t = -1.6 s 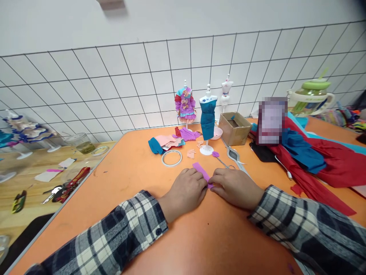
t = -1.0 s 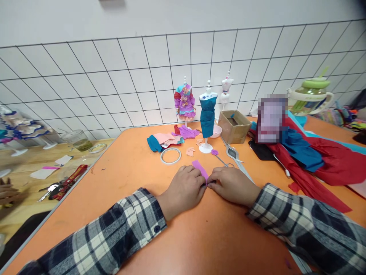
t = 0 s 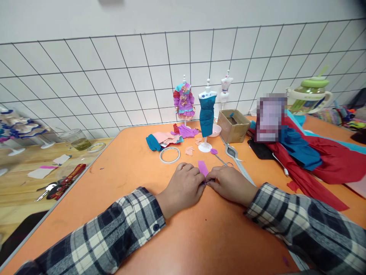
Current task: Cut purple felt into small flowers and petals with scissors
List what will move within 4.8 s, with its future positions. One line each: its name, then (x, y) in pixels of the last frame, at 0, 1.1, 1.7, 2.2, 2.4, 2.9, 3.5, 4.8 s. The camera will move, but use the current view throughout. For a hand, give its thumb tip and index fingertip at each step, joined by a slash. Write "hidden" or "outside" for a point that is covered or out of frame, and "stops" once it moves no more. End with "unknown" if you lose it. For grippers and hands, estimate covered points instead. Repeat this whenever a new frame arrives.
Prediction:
right hand: (209, 181)/(208, 185) (209, 183)/(204, 172) (210, 182)/(210, 186) (210, 182)/(210, 182) stops

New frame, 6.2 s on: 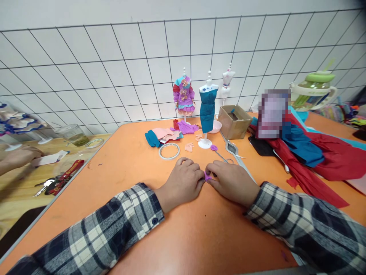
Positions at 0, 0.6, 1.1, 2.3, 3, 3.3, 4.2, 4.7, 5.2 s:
purple felt piece: (207, 176) (206, 177) (206, 177) (205, 178) (204, 172) (203, 167) (205, 165) (208, 169) (211, 171)
left hand: (203, 179)/(201, 181) (204, 180)/(202, 181) (204, 180)/(203, 180) (203, 179)/(204, 179) (197, 175)/(199, 177) (198, 170)/(197, 173) (200, 168)/(200, 172) (201, 173)/(202, 175) (206, 175)/(207, 176)
right hand: (210, 178)/(209, 177) (210, 178)/(210, 180) (210, 178)/(210, 180) (209, 177)/(210, 181) (236, 155)/(234, 155) (249, 165)/(246, 166) (212, 170)/(207, 175) (206, 172)/(208, 177) (207, 174)/(211, 177)

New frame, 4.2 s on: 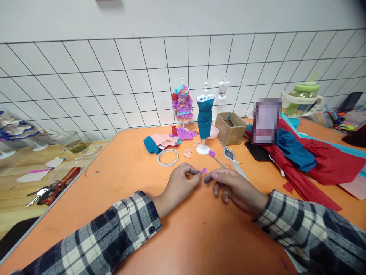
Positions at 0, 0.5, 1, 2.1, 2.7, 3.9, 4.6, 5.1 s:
purple felt piece: (204, 171) (207, 175) (209, 177) (210, 191) (213, 199) (212, 194) (208, 176) (210, 183)
left hand: (199, 174)/(199, 178) (200, 179)/(201, 181) (205, 181)/(206, 183) (204, 190)/(206, 193) (202, 194)/(208, 199) (203, 189)/(205, 195) (207, 180)/(205, 183) (208, 183)/(209, 189)
right hand: (210, 176)/(206, 181) (205, 178)/(207, 183) (206, 180)/(209, 183) (208, 190)/(209, 191) (215, 189)/(215, 195) (213, 188)/(213, 191) (214, 184)/(215, 188) (210, 186)/(211, 187)

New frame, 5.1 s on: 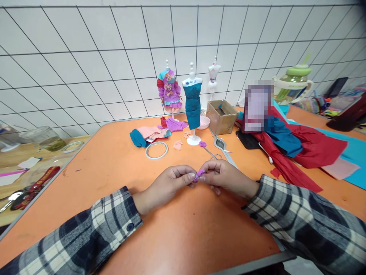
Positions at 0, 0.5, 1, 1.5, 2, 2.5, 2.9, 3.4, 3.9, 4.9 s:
purple felt piece: (198, 175) (198, 178) (201, 171) (200, 173) (199, 179) (196, 184) (188, 167) (181, 160) (181, 159) (188, 169)
small metal scissors: (212, 154) (212, 154) (212, 154) (212, 154) (212, 154) (210, 153) (210, 153) (206, 162) (201, 164) (196, 179)
left hand: (196, 175)/(197, 181) (198, 182)/(200, 188) (200, 178)/(199, 179) (198, 177)/(198, 181) (199, 182)/(197, 184) (199, 184)/(197, 190) (190, 169)/(188, 173) (181, 161)/(181, 164) (180, 160)/(179, 164) (185, 169)/(186, 172)
right hand: (198, 178)/(199, 179) (197, 182)/(195, 177) (196, 180)/(203, 175) (199, 177)/(197, 171) (198, 185)/(191, 177) (196, 185)/(197, 187) (214, 156)/(211, 156) (218, 161)/(215, 164) (203, 175)/(202, 172) (195, 198)/(198, 185)

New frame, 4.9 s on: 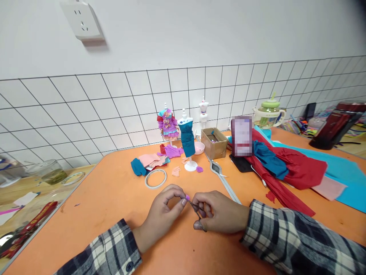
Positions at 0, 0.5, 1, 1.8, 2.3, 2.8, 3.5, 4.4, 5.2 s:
purple felt piece: (187, 199) (187, 198) (189, 200) (186, 191) (193, 193) (190, 199) (194, 206) (199, 215) (197, 214)
small metal scissors: (196, 209) (197, 208) (200, 196) (199, 191) stops
left hand: (185, 199)/(185, 202) (186, 200)/(186, 204) (189, 200)/(189, 205) (188, 198)/(188, 191) (190, 202)/(193, 191) (194, 205)/(192, 208) (193, 204)/(194, 208) (197, 216)/(197, 214) (194, 214)/(195, 214)
right hand: (195, 231)/(198, 215) (198, 227)/(202, 218) (201, 210)/(199, 201) (203, 195)/(200, 193) (194, 195)/(196, 198) (194, 202)/(195, 204) (194, 204)/(195, 204) (203, 207)/(199, 206) (202, 213)/(199, 214)

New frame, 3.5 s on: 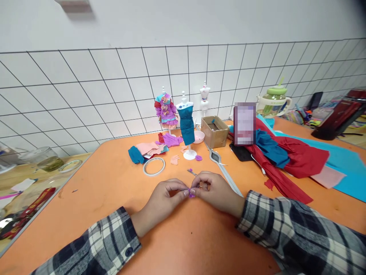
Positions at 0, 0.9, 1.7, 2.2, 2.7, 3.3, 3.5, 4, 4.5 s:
purple felt piece: (192, 193) (196, 201) (195, 201) (195, 201) (195, 201) (194, 199) (194, 200) (191, 197) (191, 180)
left hand: (190, 191)/(192, 195) (194, 202)/(194, 201) (191, 201)/(193, 201) (191, 200)/(192, 200) (189, 199)/(191, 201) (189, 198)/(190, 201) (189, 198)/(190, 201) (187, 189)/(189, 188) (192, 184)/(192, 180)
right hand: (191, 191)/(193, 191) (201, 194)/(197, 193) (199, 200)/(196, 201) (198, 196)/(196, 196) (196, 198)/(197, 200) (198, 190)/(196, 193) (196, 196)/(195, 199) (194, 194)/(194, 196) (192, 183)/(192, 184)

